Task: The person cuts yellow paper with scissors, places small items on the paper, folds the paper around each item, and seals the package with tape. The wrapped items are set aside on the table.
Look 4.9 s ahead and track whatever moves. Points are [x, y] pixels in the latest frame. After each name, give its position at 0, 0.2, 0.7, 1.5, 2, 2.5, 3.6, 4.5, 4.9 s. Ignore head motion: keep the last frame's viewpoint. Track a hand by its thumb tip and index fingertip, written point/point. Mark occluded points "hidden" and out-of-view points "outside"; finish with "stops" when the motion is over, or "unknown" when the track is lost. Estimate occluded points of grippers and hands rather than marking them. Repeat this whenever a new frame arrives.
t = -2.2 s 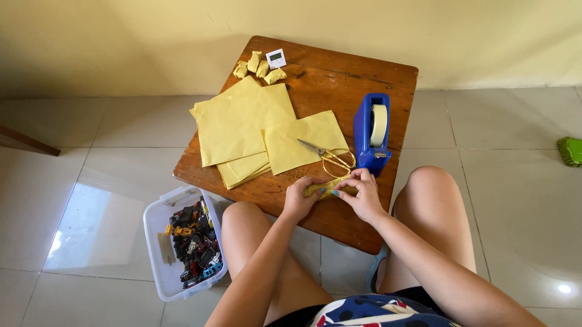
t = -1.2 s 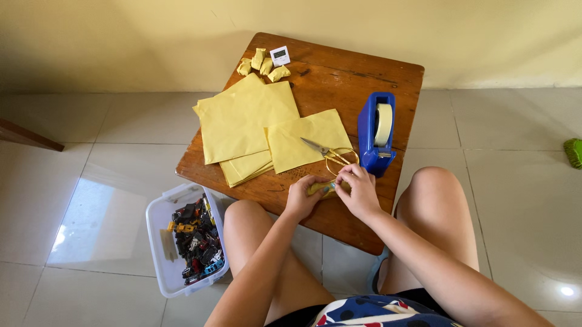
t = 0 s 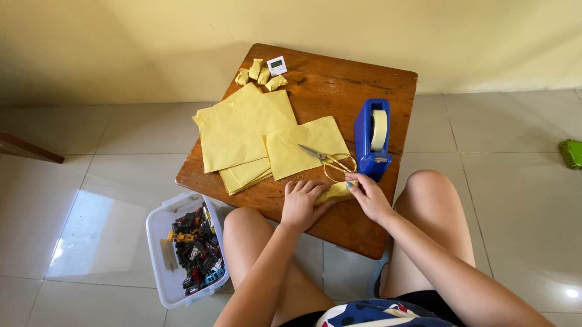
yellow paper-wrapped package: [335, 193] [338, 190] [329, 185] [334, 187] [334, 195] [334, 196] [333, 193] [328, 183] [328, 185]
left hand: [328, 202]/[327, 187] [328, 201]/[325, 186] [328, 189]/[316, 168] [330, 190]/[327, 162] [331, 196]/[331, 170] [332, 197]/[331, 169] [326, 195]/[333, 171] [320, 187]/[324, 161] [323, 186]/[323, 163]
right hand: [350, 185]/[349, 175] [356, 189]/[362, 175] [340, 181]/[343, 172] [342, 168]/[340, 163] [343, 170]/[335, 169] [341, 173]/[339, 169] [380, 154]/[383, 152] [376, 170]/[379, 175] [380, 172]/[382, 173]

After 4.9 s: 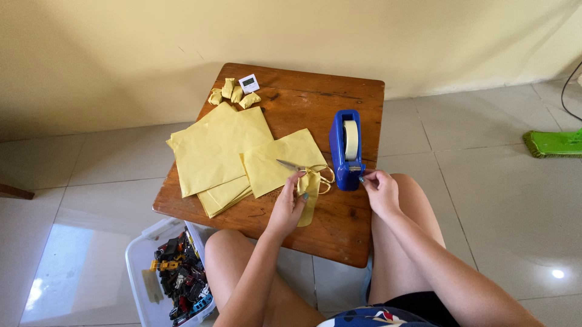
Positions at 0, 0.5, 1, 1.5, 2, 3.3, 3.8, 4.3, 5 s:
yellow paper-wrapped package: [309, 196] [309, 201] [312, 207] [313, 207] [312, 206] [310, 210] [310, 210] [310, 207] [306, 205]
strip of clear tape: [361, 180] [345, 183] [335, 182] [324, 177] [321, 178] [327, 183] [318, 178] [318, 178] hidden
right hand: [361, 178]/[363, 180] [350, 187]/[346, 178] [340, 180]/[339, 178] [326, 176]/[324, 173] [325, 180]/[324, 176] [330, 180]/[328, 177] [323, 177]/[321, 176] [324, 177]/[322, 176] [321, 186]/[318, 177]

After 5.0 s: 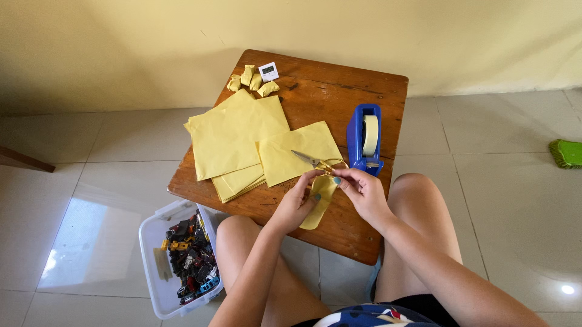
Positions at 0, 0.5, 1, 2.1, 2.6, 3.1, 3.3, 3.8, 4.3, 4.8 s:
yellow paper-wrapped package: [319, 201] [324, 200] [311, 193] [321, 189] [328, 187] [337, 186] stops
left hand: [315, 199]/[319, 172] [318, 201]/[311, 164] [306, 185]/[287, 165] [320, 197]/[315, 175] [324, 188]/[326, 176] [328, 174]/[329, 170] [337, 183]/[334, 170] [333, 176]/[335, 172] stops
right hand: [336, 182]/[333, 173] [377, 159]/[383, 157] [374, 156]/[380, 157] [330, 199]/[327, 183] [337, 188]/[334, 179] [346, 180]/[344, 174] [347, 177]/[345, 174] [352, 178]/[349, 172] [370, 160]/[372, 163] [371, 171]/[375, 175]

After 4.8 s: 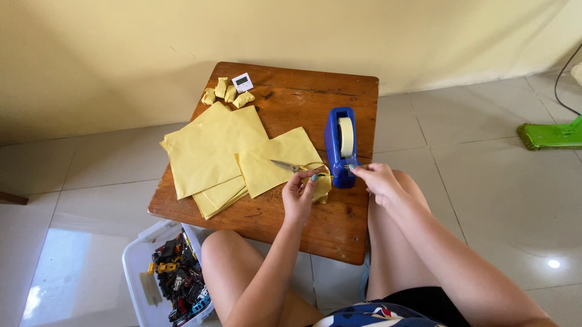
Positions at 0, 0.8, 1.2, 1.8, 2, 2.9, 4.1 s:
strip of clear tape: [348, 164] [357, 173] [356, 178] [330, 182] [331, 180] [344, 168] [323, 174]
right hand: [354, 170]/[358, 174] [362, 174]/[365, 174] [363, 182]/[364, 181] [338, 187]/[337, 181] [336, 181]/[332, 168] [367, 153]/[356, 162] [324, 179]/[327, 173]

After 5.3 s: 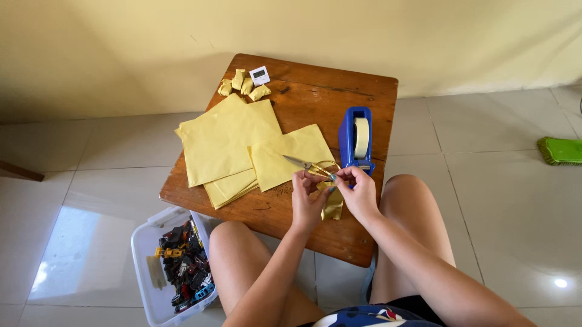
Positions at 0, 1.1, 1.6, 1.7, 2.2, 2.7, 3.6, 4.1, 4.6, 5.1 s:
yellow paper-wrapped package: [331, 198] [324, 193] [295, 143] [293, 120] [283, 88] [286, 93] stops
cut yellow paper sheet: [292, 156] [292, 156] [292, 156] [292, 156] [292, 156] [292, 156] [249, 161] [254, 173] [302, 205] [298, 216]
gold-handled scissors: [312, 167] [312, 167] [312, 167] [312, 167] [312, 167] [312, 167] [292, 152] [308, 166] stops
left hand: [330, 188]/[312, 177] [316, 191]/[313, 183] [270, 147]/[276, 150] [266, 140]/[261, 140] [248, 160]/[236, 142] [250, 158]/[234, 152] [225, 179]/[219, 182] [220, 192]/[220, 196] [272, 215]/[264, 209] [277, 212]/[273, 204]
right hand: [336, 179]/[337, 175] [339, 175]/[333, 176] [304, 160]/[307, 140] [302, 135]/[310, 118] [296, 105]/[295, 100] [300, 115]/[300, 106] [298, 155]/[305, 149] [310, 143]/[303, 162] [329, 191]/[340, 187] [305, 215]/[308, 201]

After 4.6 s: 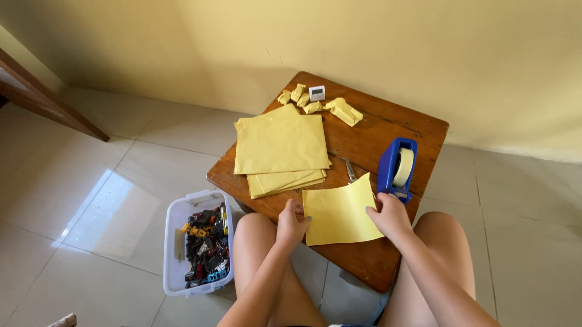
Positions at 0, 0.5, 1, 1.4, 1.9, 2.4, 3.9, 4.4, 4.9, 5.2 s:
cut yellow paper sheet: [341, 214] [336, 223] [336, 220] [335, 219] [336, 216] [333, 215] [325, 213] [325, 209] [327, 211] [324, 205]
left hand: [308, 218]/[302, 210] [313, 216]/[311, 208] [314, 216]/[313, 211] [317, 214]/[315, 211] [338, 229]/[328, 202] [332, 227]/[321, 200] [323, 225]/[311, 198] [307, 215]/[299, 200] [321, 212]/[317, 217] [326, 198]/[325, 201]
right hand: [367, 208]/[378, 207] [341, 224]/[346, 213] [341, 222]/[337, 206] [338, 222]/[334, 206] [339, 222]/[338, 199] [339, 220]/[342, 195] [343, 242]/[334, 205] [336, 234]/[329, 226] [329, 227]/[335, 213] [335, 214]/[339, 201]

